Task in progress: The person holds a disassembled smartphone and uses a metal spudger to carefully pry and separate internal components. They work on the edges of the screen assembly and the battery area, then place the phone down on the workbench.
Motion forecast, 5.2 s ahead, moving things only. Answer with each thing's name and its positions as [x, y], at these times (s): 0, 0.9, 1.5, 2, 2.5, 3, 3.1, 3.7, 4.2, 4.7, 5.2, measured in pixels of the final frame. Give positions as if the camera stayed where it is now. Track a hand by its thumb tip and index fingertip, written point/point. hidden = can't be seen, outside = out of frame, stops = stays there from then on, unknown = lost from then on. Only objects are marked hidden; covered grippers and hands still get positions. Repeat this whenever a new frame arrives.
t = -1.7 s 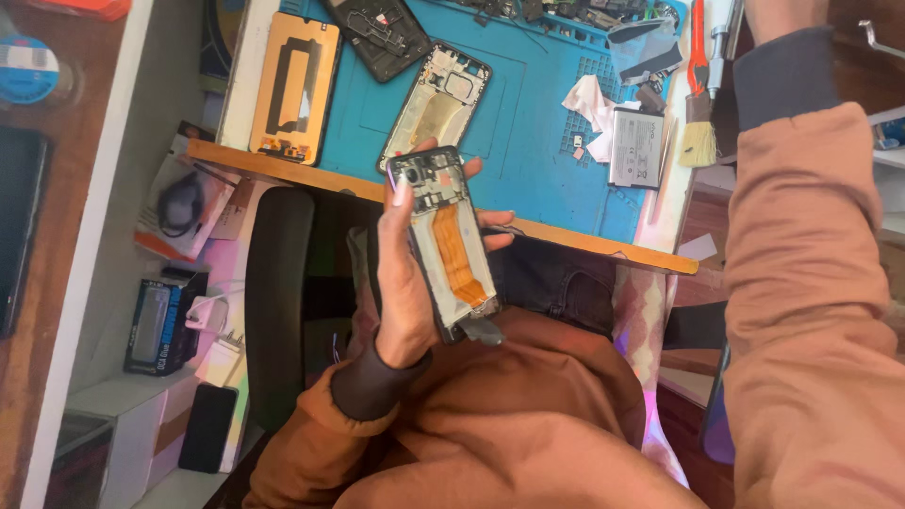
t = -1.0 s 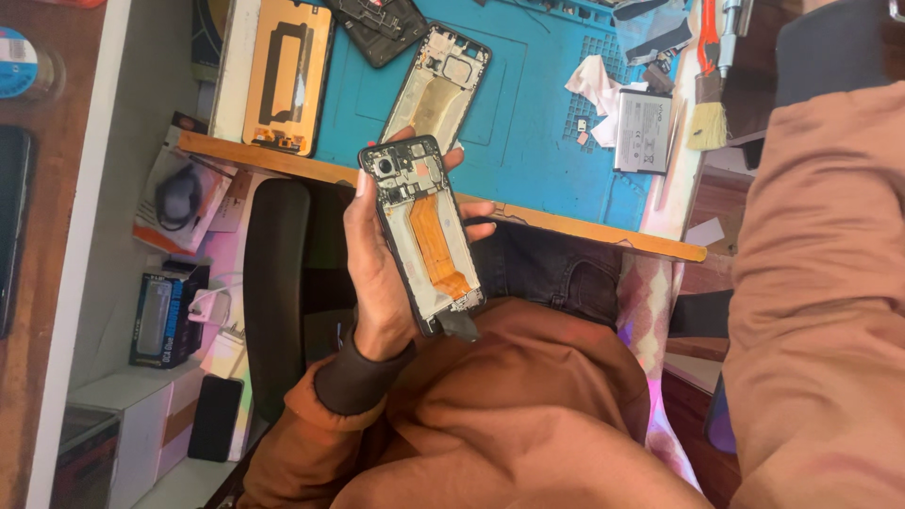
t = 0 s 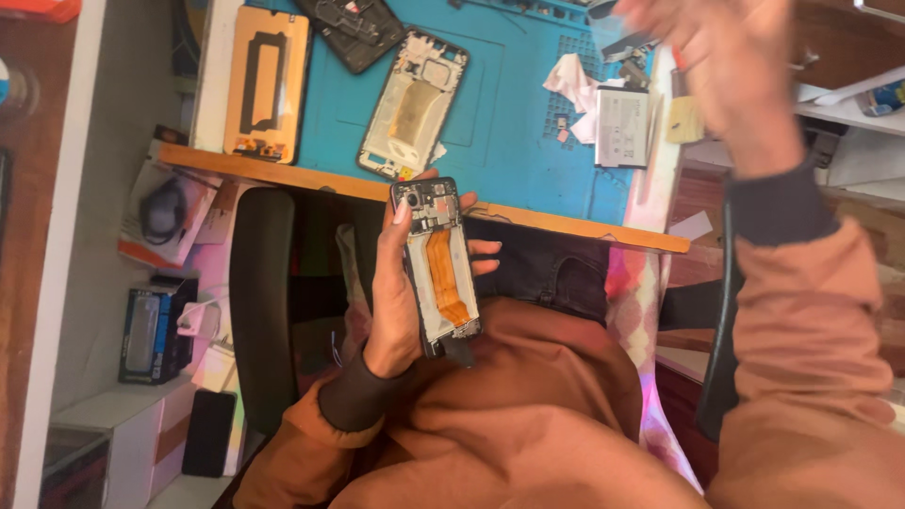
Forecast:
opened smartphone with orange ribbon cable: [437, 264] [466, 260] [470, 244] [474, 247] [454, 271] [448, 266] [448, 266] [446, 268] [457, 267] [488, 235] [497, 217]
thin black strip: hidden hidden [575, 165] [538, 234] [505, 262] [498, 257] [498, 258] [511, 262] [512, 239] [503, 266] [542, 211]
left hand: [395, 207]/[431, 169] [395, 204]/[461, 161] [410, 217]/[463, 148] [491, 228]/[470, 184] [495, 268]/[499, 269] [499, 270]/[495, 268] [500, 269]/[496, 268] [493, 261]/[488, 263] [443, 237]/[498, 243] [438, 187]/[437, 130] [499, 252]/[429, 151]

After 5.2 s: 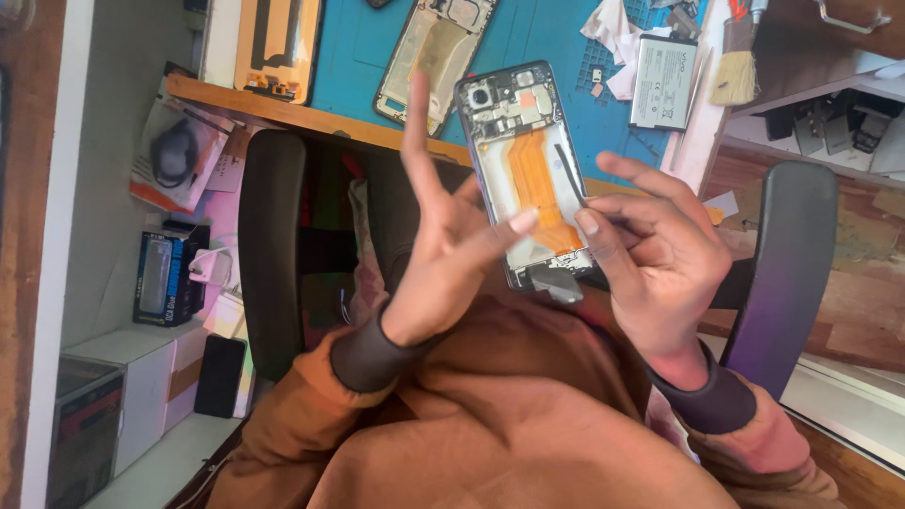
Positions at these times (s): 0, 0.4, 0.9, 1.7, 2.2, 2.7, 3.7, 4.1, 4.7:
opened smartphone with orange ribbon cable: [526, 175] [525, 179] [499, 161] [526, 168] stops
thin black strip: [571, 177] [539, 220] [550, 214] [551, 251] [537, 263] [533, 272] stops
left hand: [525, 214]/[457, 96] [552, 241]/[548, 212] [540, 220]/[537, 208] [483, 233]/[448, 86] [468, 286]/[446, 97] [483, 280]/[448, 97] [483, 280]/[454, 100] [487, 276]/[453, 103] [493, 278]/[446, 99]
right hand: [586, 215]/[592, 202] [586, 227]/[589, 215] [598, 217]/[612, 184] [595, 234]/[600, 218] [591, 247]/[579, 241] [583, 246]/[567, 247] [581, 243]/[566, 237] [577, 251]/[562, 242] [580, 259]/[558, 252]

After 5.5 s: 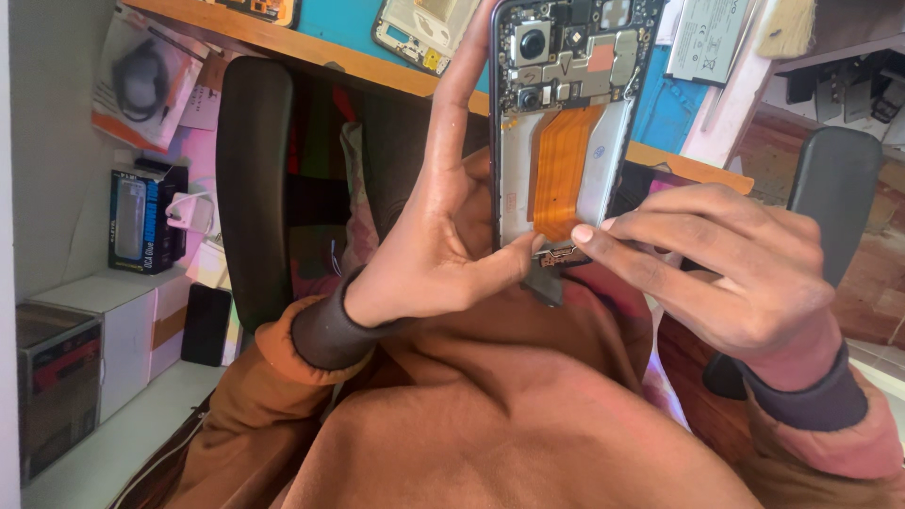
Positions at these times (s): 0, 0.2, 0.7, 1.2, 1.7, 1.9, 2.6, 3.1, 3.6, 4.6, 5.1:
opened smartphone with orange ribbon cable: [566, 130] [562, 131] [558, 129] [548, 127] [544, 124] [541, 122] [542, 123] [537, 119] [536, 121] [538, 118] [528, 115]
left hand: [530, 235]/[470, 27] [543, 235]/[466, 24] [556, 240]/[464, 23] [541, 238]/[451, 27] [536, 233]/[445, 26] [533, 231]/[441, 23] [539, 212]/[444, 26] [534, 210]/[442, 28] [543, 206]/[450, 28] [520, 165]/[464, 36] [513, 161]/[448, 29]
right hand: [609, 246]/[594, 234] [606, 247]/[594, 235] [618, 266]/[591, 235] [631, 249]/[619, 221] [582, 256]/[602, 227] [588, 250]/[594, 212] [583, 241]/[581, 200] [577, 241]/[584, 202] [576, 242]/[564, 199] [553, 283]/[547, 218] [572, 260]/[557, 224]

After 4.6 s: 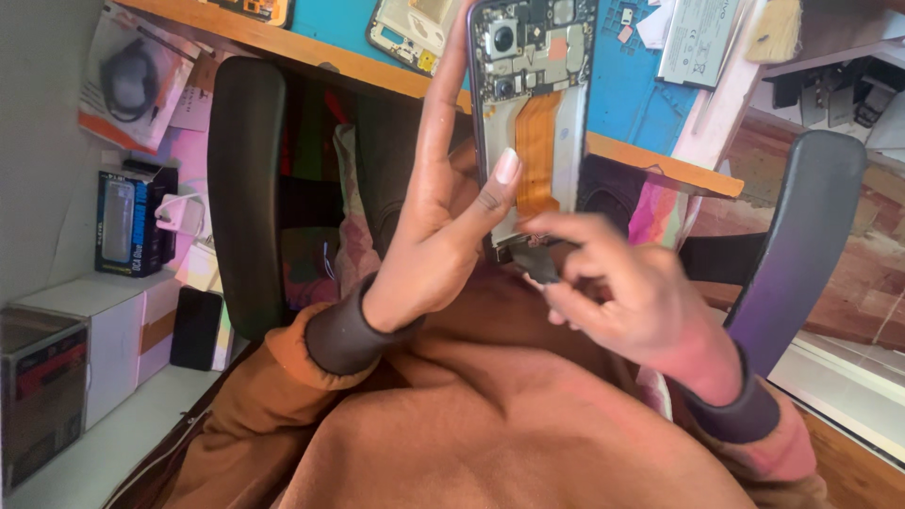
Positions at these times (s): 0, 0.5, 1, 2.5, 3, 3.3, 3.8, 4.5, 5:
opened smartphone with orange ribbon cable: [532, 122] [522, 119] [501, 115] [500, 116] [475, 129] [479, 166] [532, 199] [575, 217] [564, 203]
thin black strip: hidden hidden hidden hidden [629, 203] [642, 150] [674, 138] [641, 152] [618, 162]
left hand: [514, 169]/[458, 40] [507, 165]/[442, 33] [494, 161]/[424, 52] [532, 185]/[416, 41] [513, 222]/[385, 26] [340, 276]/[362, 52] [505, 272]/[455, 227] [554, 222]/[555, 98] [591, 197]/[549, 61]
right hand: [547, 285]/[541, 221] [565, 262]/[551, 227] [521, 263]/[528, 217] [674, 165]/[668, 170] [669, 237]/[658, 226] [692, 207]/[685, 180] [653, 180]/[734, 122] [709, 172]/[719, 96] [683, 168]/[662, 131]

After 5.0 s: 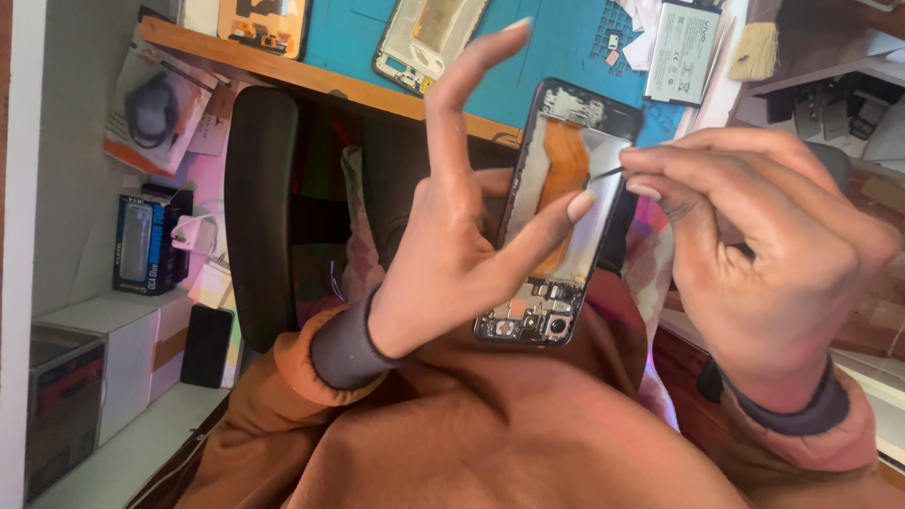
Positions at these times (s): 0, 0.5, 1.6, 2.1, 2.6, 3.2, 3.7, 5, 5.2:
opened smartphone with orange ribbon cable: [559, 212] [565, 196] [555, 191] [549, 185] [562, 195] [547, 186] [527, 168] [553, 212] [551, 209]
thin black strip: [608, 174] [607, 189] [588, 187] [599, 175] [615, 186] [593, 191] [601, 182] hidden hidden
left hand: [583, 206]/[540, 87] [573, 198]/[575, 184] [565, 192]/[567, 170] [554, 184]/[562, 172] [563, 189]/[579, 155] [576, 205]/[580, 169] [548, 173]/[549, 168] [532, 162]/[526, 77] [530, 161]/[527, 80]
right hand: [668, 178]/[645, 146] [627, 193]/[646, 151] [595, 185]/[619, 170] [622, 179]/[662, 139] [642, 189]/[662, 176] [597, 202]/[622, 151] [603, 195]/[630, 138] [581, 175]/[585, 155] [580, 179]/[587, 155]

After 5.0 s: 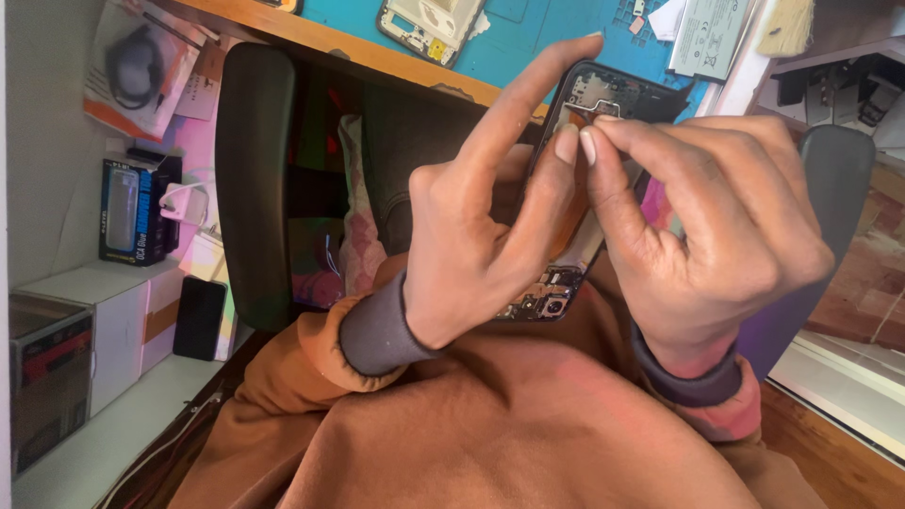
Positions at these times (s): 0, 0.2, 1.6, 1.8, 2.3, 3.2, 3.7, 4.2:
opened smartphone with orange ribbon cable: [583, 195] [581, 193] [579, 183] [576, 183] [571, 189] [552, 197] stops
left hand: [562, 138]/[563, 38] [560, 137]/[564, 41] [558, 146]/[567, 74] [559, 147]/[565, 69] [556, 145]/[553, 59] [539, 119]/[539, 31] [553, 129]/[548, 35] [556, 126]/[553, 43]
right hand: [612, 155]/[621, 132] [610, 159]/[623, 132] [582, 128]/[604, 128] [582, 128]/[602, 128] [596, 168]/[626, 126] [634, 171]/[630, 136] [635, 182]/[615, 140] [641, 177]/[625, 143]

